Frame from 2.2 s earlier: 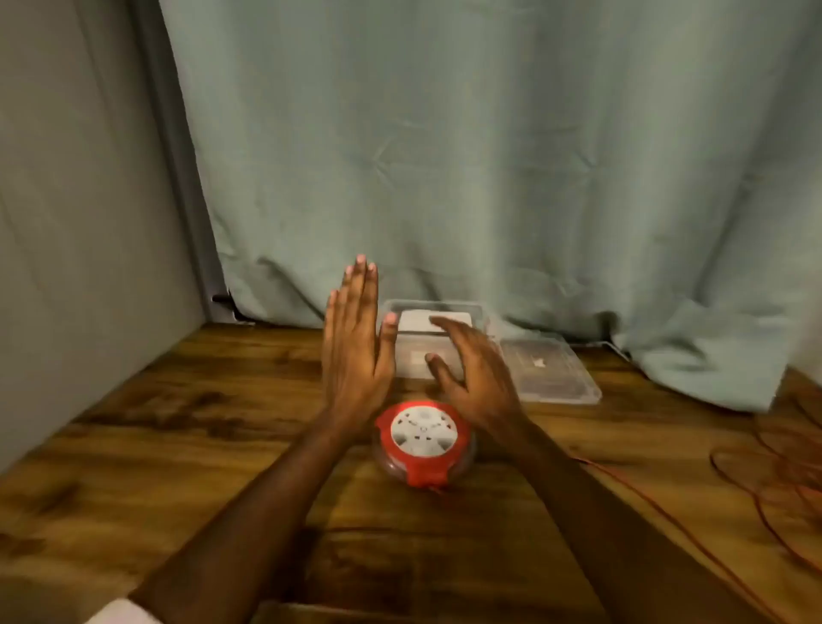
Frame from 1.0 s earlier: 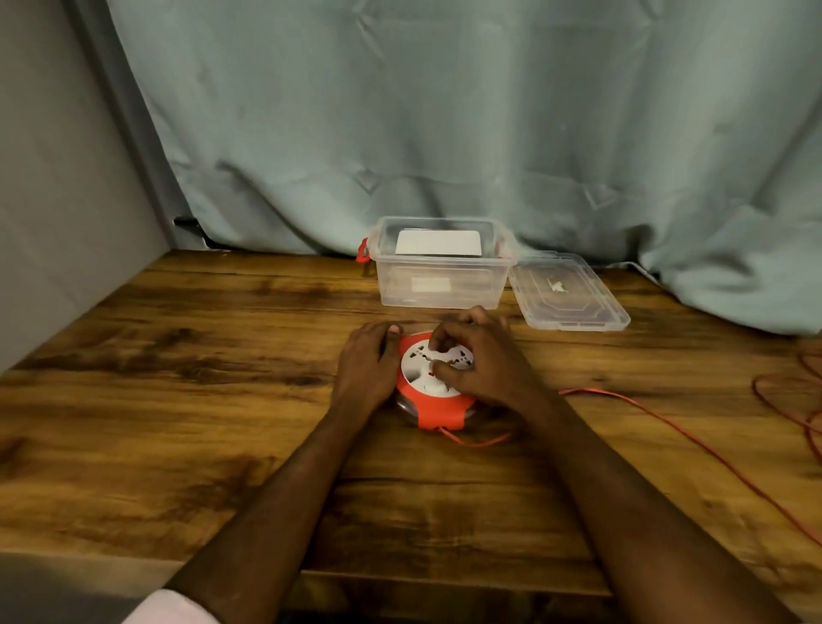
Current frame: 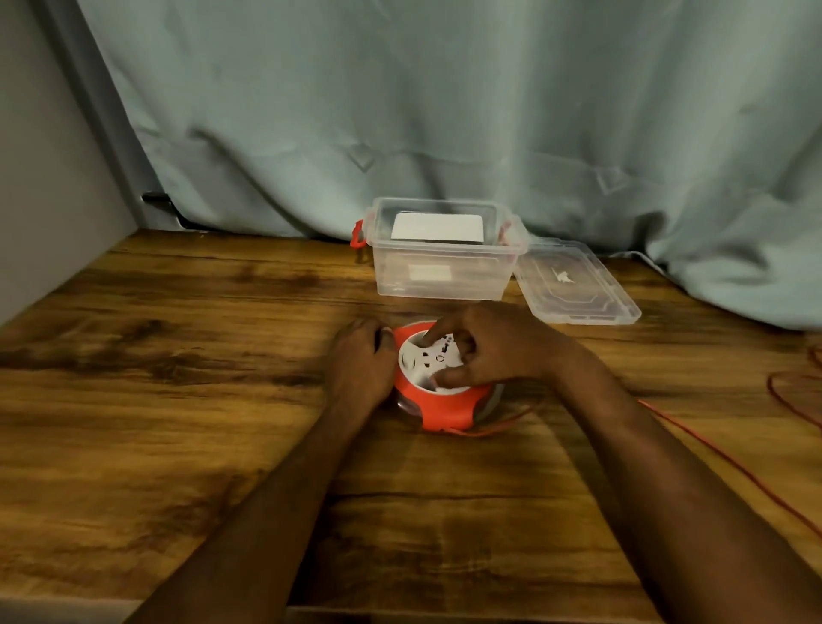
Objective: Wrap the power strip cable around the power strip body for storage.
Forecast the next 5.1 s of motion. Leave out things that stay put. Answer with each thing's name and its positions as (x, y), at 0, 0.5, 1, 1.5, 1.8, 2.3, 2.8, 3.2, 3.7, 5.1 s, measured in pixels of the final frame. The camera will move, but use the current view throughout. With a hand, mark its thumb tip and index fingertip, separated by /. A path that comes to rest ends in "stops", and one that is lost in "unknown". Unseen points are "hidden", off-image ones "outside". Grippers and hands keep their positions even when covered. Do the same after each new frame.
round orange and white power strip reel with cable: (443, 374) (444, 351) (441, 364) (445, 368) (443, 364) (435, 363) (441, 364) (444, 364) (438, 370) (446, 372)
left hand: (383, 326)/(387, 338) (388, 317)/(392, 332) (391, 311)/(393, 319) (399, 314)/(405, 317) (397, 308)/(403, 309) (400, 311)/(404, 303) (399, 312)/(402, 301) (397, 307)/(401, 297) (398, 312)/(406, 306) (405, 317)/(411, 306)
right hand: (428, 375)/(419, 337) (415, 353)/(422, 321) (405, 363)/(425, 320) (414, 328)/(467, 323) (429, 362)/(433, 332) (420, 359)/(459, 339) (450, 368)/(433, 326) (457, 370)/(444, 318) (425, 372)/(466, 348) (417, 369)/(431, 329)

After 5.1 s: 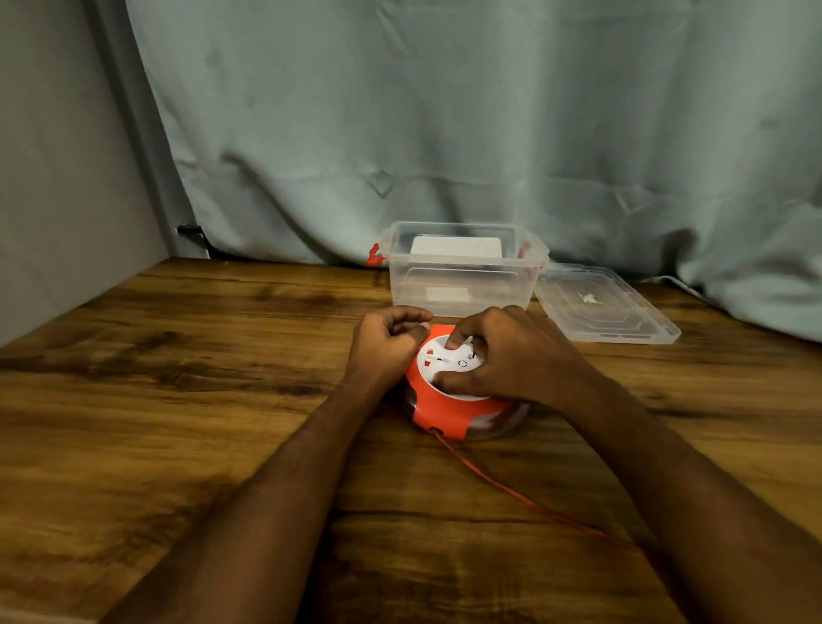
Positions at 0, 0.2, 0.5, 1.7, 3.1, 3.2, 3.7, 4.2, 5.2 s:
left hand: (421, 329)/(428, 318) (419, 329)/(426, 318) (421, 329)/(426, 318) (426, 330)/(431, 319) (431, 332)/(435, 318) (433, 333)/(436, 322) (435, 334)/(442, 321) stops
right hand: (432, 377)/(448, 338) (433, 375)/(447, 337) (430, 373)/(456, 342) (447, 383)/(449, 342) (465, 402)/(434, 360) (457, 400)/(439, 354) (431, 357)/(483, 337) (467, 385)/(443, 355) (431, 357)/(483, 334)

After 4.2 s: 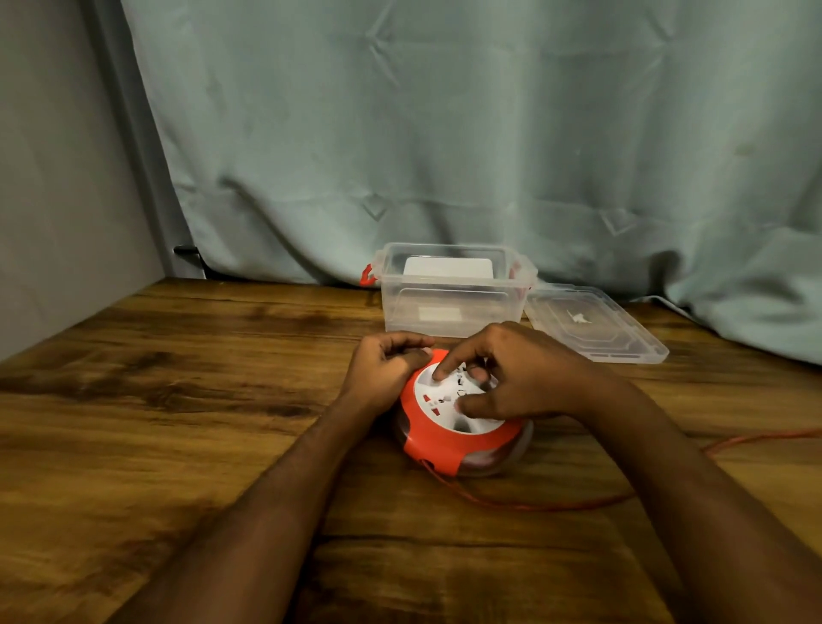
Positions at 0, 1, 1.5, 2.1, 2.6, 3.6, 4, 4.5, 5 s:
right hand: (456, 405)/(432, 375) (421, 377)/(472, 354) (448, 403)/(432, 375) (420, 397)/(464, 373) (429, 365)/(468, 355) (416, 384)/(463, 363) (427, 364)/(472, 354) (451, 413)/(421, 377) (426, 410)/(447, 372)

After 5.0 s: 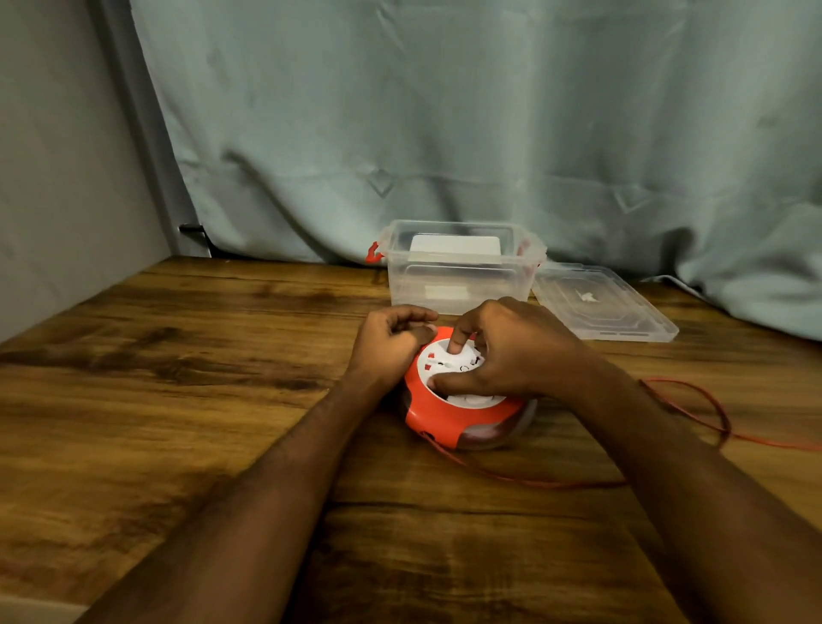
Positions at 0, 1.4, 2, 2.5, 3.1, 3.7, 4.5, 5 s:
right hand: (433, 382)/(454, 346) (434, 379)/(457, 346) (438, 333)/(485, 321) (452, 384)/(432, 348) (428, 372)/(461, 346) (435, 343)/(472, 339) (455, 397)/(435, 350) (425, 365)/(477, 343)

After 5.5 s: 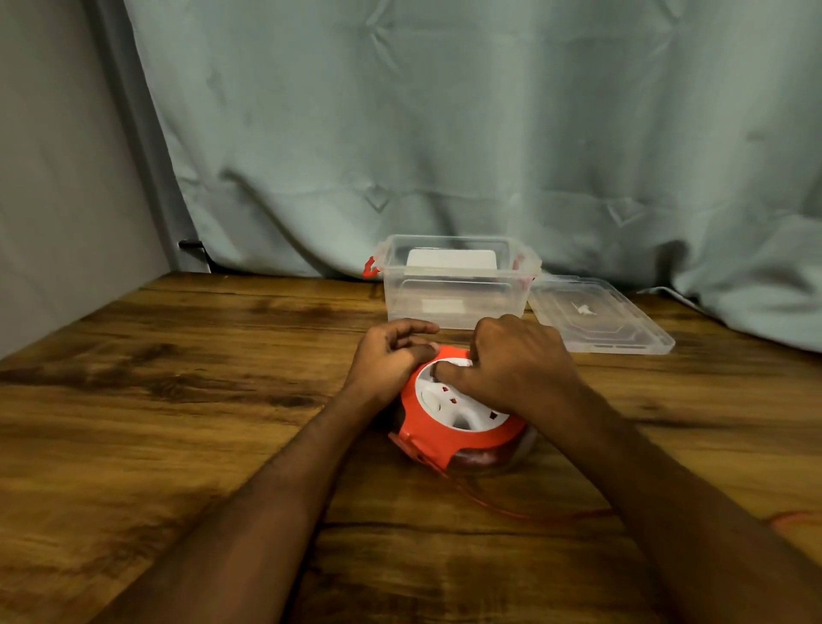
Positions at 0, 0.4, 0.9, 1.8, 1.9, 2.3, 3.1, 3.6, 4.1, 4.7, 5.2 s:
right hand: (428, 360)/(472, 345) (459, 412)/(427, 370) (430, 412)/(442, 363) (437, 372)/(453, 348) (448, 406)/(428, 369) (446, 411)/(427, 367) (430, 352)/(476, 337) (449, 416)/(432, 368) (418, 394)/(463, 369) (430, 363)/(467, 356) (448, 416)/(428, 371)

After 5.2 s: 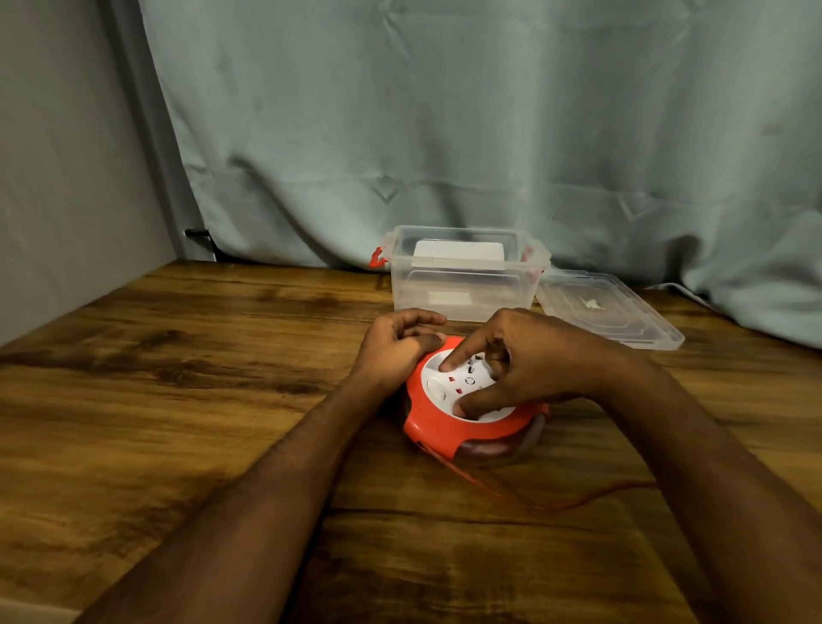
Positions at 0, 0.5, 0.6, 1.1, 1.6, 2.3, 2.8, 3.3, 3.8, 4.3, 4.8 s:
right hand: (456, 406)/(436, 361) (428, 360)/(480, 338) (433, 352)/(481, 333) (462, 401)/(438, 369) (449, 402)/(439, 355) (441, 349)/(485, 340) (452, 404)/(440, 356) (429, 358)/(485, 337) (455, 384)/(438, 359) (437, 390)/(460, 357) (438, 349)/(483, 334)

